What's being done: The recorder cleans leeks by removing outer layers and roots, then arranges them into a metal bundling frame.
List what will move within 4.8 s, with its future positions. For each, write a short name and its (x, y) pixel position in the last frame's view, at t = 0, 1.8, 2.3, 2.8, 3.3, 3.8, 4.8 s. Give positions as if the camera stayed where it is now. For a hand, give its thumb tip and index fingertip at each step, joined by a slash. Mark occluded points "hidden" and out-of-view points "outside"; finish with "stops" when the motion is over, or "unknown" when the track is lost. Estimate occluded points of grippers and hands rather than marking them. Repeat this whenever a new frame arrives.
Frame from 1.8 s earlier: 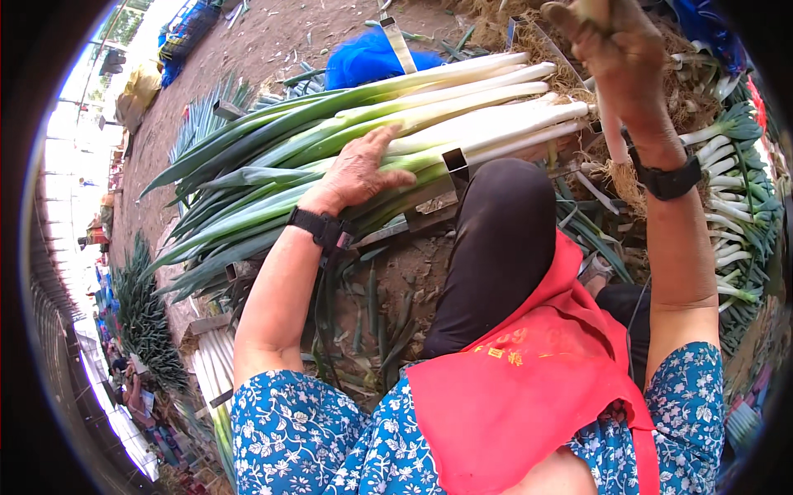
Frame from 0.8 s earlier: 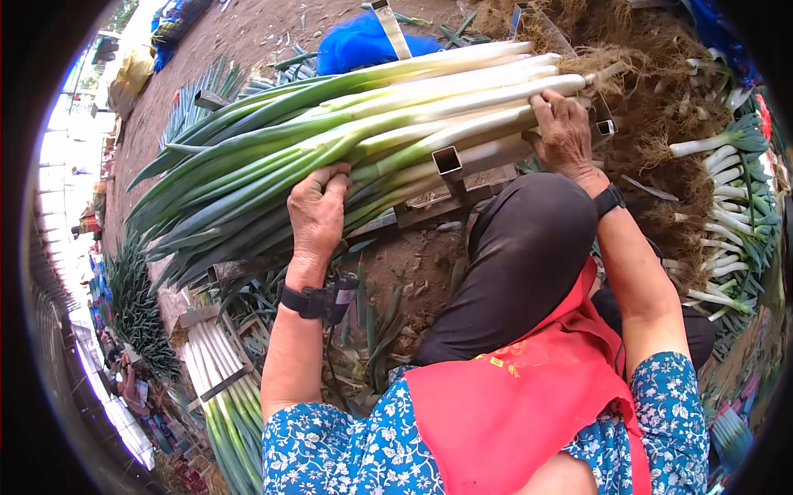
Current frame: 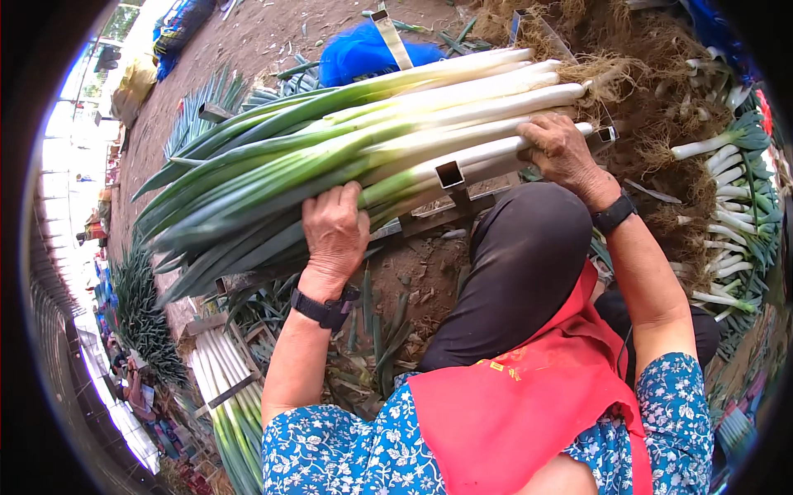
bunch of leeks: (387, 167) (393, 156) (399, 182) (401, 187) (400, 191) (408, 196) (368, 167)
left hand: (357, 210)/(357, 187) (349, 192)/(359, 156) (364, 205)/(368, 178) (377, 208)/(378, 182) (374, 212)/(376, 184) (390, 220)/(388, 188) (363, 221)/(360, 193)
right hand: (527, 151)/(523, 128) (534, 142)/(529, 115) (531, 149)/(521, 128) (532, 153)/(527, 133) (529, 132)/(525, 121) (534, 168)/(530, 138) (502, 143)/(494, 125)

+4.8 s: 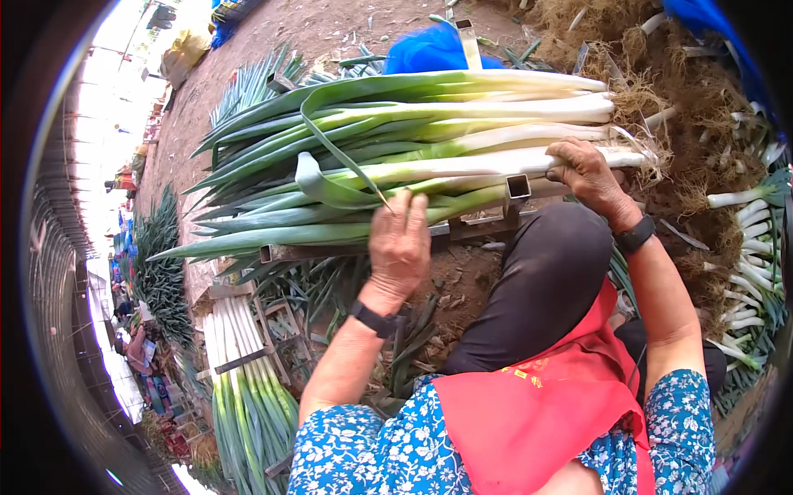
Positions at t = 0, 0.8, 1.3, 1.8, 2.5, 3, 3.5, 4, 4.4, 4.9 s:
bunch of leeks: (428, 171) (420, 186) (423, 212) (407, 211) (395, 212) (414, 206) (409, 205) (413, 192) (420, 190) (407, 205)
left hand: (414, 221)/(416, 194) (374, 204)/(368, 169) (393, 235)/(397, 196) (273, 258)/(275, 210) (282, 301)/(249, 279) (405, 329)/(385, 300) (287, 271)/(301, 240) (257, 235)/(246, 231) (359, 248)/(347, 200) (343, 248)/(319, 203)
right hand: (553, 167)/(548, 150) (554, 187)/(549, 166) (558, 187)/(550, 169) (556, 184)/(551, 169) (558, 183)/(555, 166) (561, 183)/(558, 168) (560, 184)/(558, 169) (550, 191)/(549, 174) (551, 194)/(550, 177) (551, 147)/(545, 123)

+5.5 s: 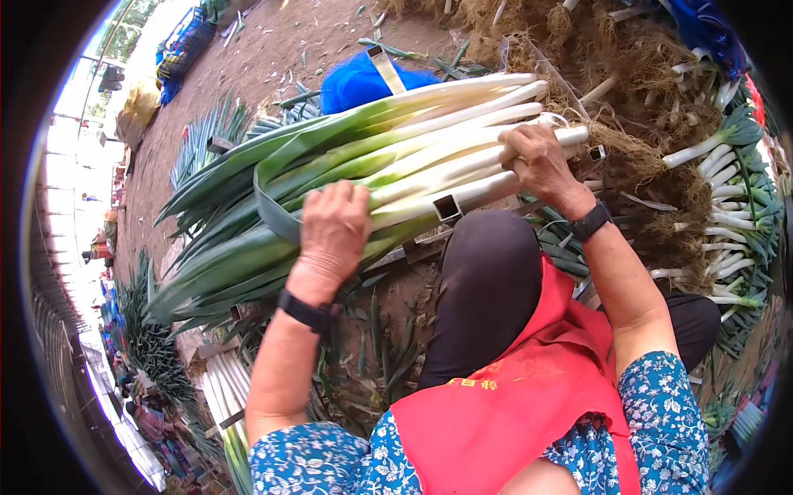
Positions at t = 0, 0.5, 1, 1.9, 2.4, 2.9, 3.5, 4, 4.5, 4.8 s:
bunch of leeks: (396, 204) (385, 217) (376, 212) hidden hidden hidden hidden hidden hidden hidden
bunch of leeks: hidden hidden hidden hidden (754, 327) (726, 314) (729, 289) (713, 308) (721, 316) (719, 323)
left hand: (359, 212)/(358, 197) (371, 233)/(372, 212) (224, 226)/(219, 216) (382, 150)/(374, 121) (412, 68)/(418, 52) (617, 269)/(615, 256) (574, 267)/(568, 260) (596, 276)/(587, 269) (600, 243)/(597, 237) (643, 248)/(641, 235)
right hand: (514, 159)/(503, 141) (508, 184)/(499, 166) (507, 182)/(501, 164) (490, 185)/(482, 172) (745, 259)/(743, 244) (693, 330)/(689, 334) (721, 271)/(718, 296) (702, 296)/(700, 295) (706, 311)/(702, 296) (719, 324)/(718, 308)

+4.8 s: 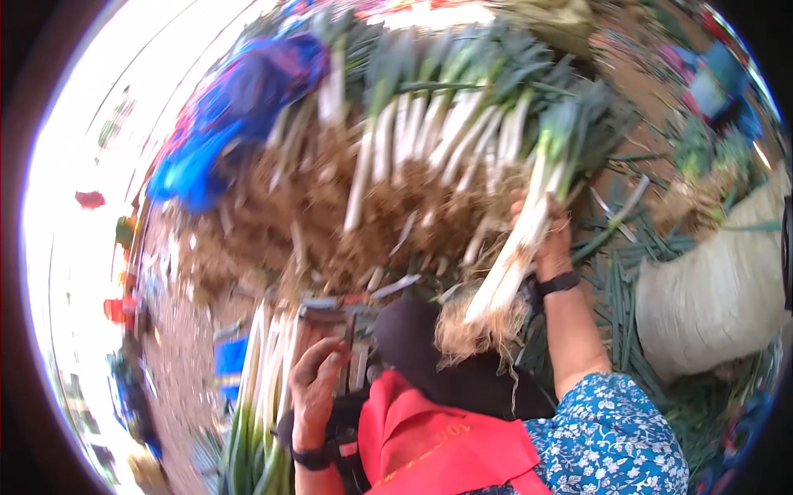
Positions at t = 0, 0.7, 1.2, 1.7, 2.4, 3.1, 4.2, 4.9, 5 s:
bunch of leeks: (539, 204) (205, 451) (242, 444) (262, 424) (239, 407) (261, 391) (252, 424) (251, 395) (252, 397)
left hand: (336, 355)/(338, 342) (342, 487)/outside (239, 478)/(222, 474) (259, 458)/(248, 448) (235, 439)/(229, 438) (251, 421)/(253, 422) (231, 408)/(237, 409) (244, 417)/(240, 419) (245, 418)/(241, 418)
right hand: (539, 205)/(529, 194) (264, 448)/(231, 424) (241, 401)/(224, 401) (280, 378)/(279, 372) (251, 360)/(247, 360) (259, 354)/(262, 347) (249, 396)/(235, 392) (262, 346)/(263, 333) (262, 347)/(264, 333)

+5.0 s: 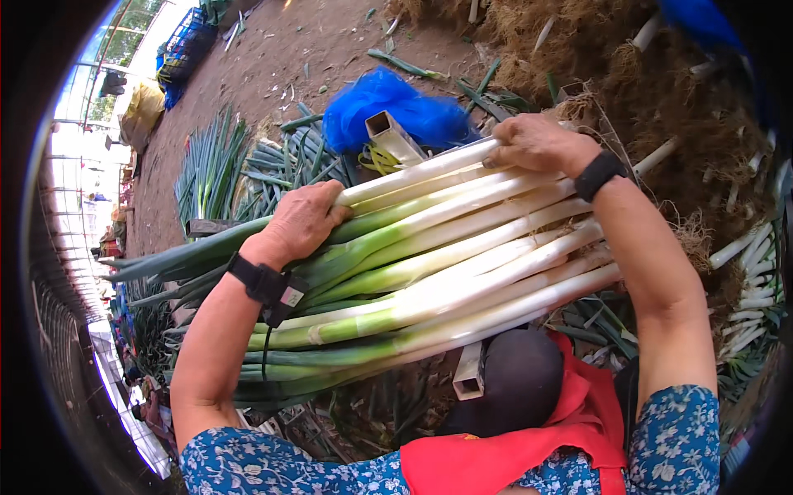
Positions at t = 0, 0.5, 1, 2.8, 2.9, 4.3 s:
bunch of leeks: (387, 184) (396, 184) (366, 199) (360, 283) (361, 288) hidden
left hand: (348, 208)/(337, 197) (366, 198)/(358, 188) (335, 186)/(332, 161) (299, 302)/(296, 277) (305, 304)/(302, 278) (626, 395)/(633, 376)
right hand: (494, 161)/(508, 147) (486, 161)/(496, 153) (508, 227)/(497, 203) (545, 234)/(544, 232) (553, 233)/(552, 231) (699, 391)/(697, 395)

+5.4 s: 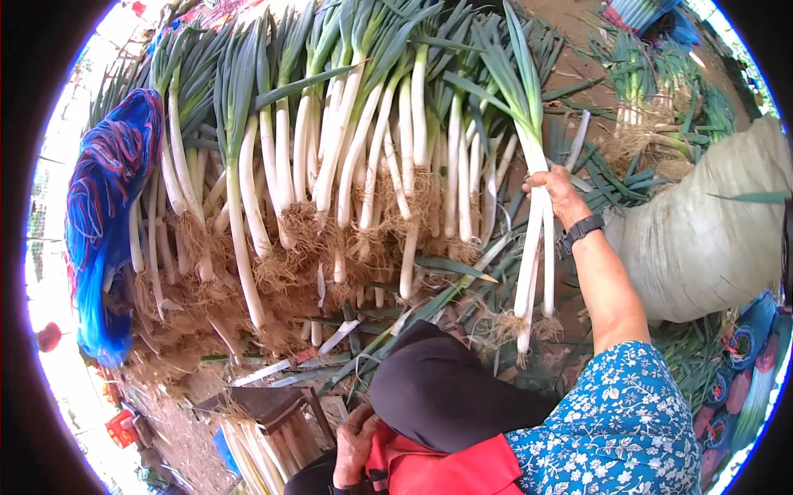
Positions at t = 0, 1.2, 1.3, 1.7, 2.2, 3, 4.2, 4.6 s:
bunch of leeks: (535, 167) outside outside outside outside outside outside outside
left hand: (377, 416)/(374, 407) outside outside outside outside outside outside outside

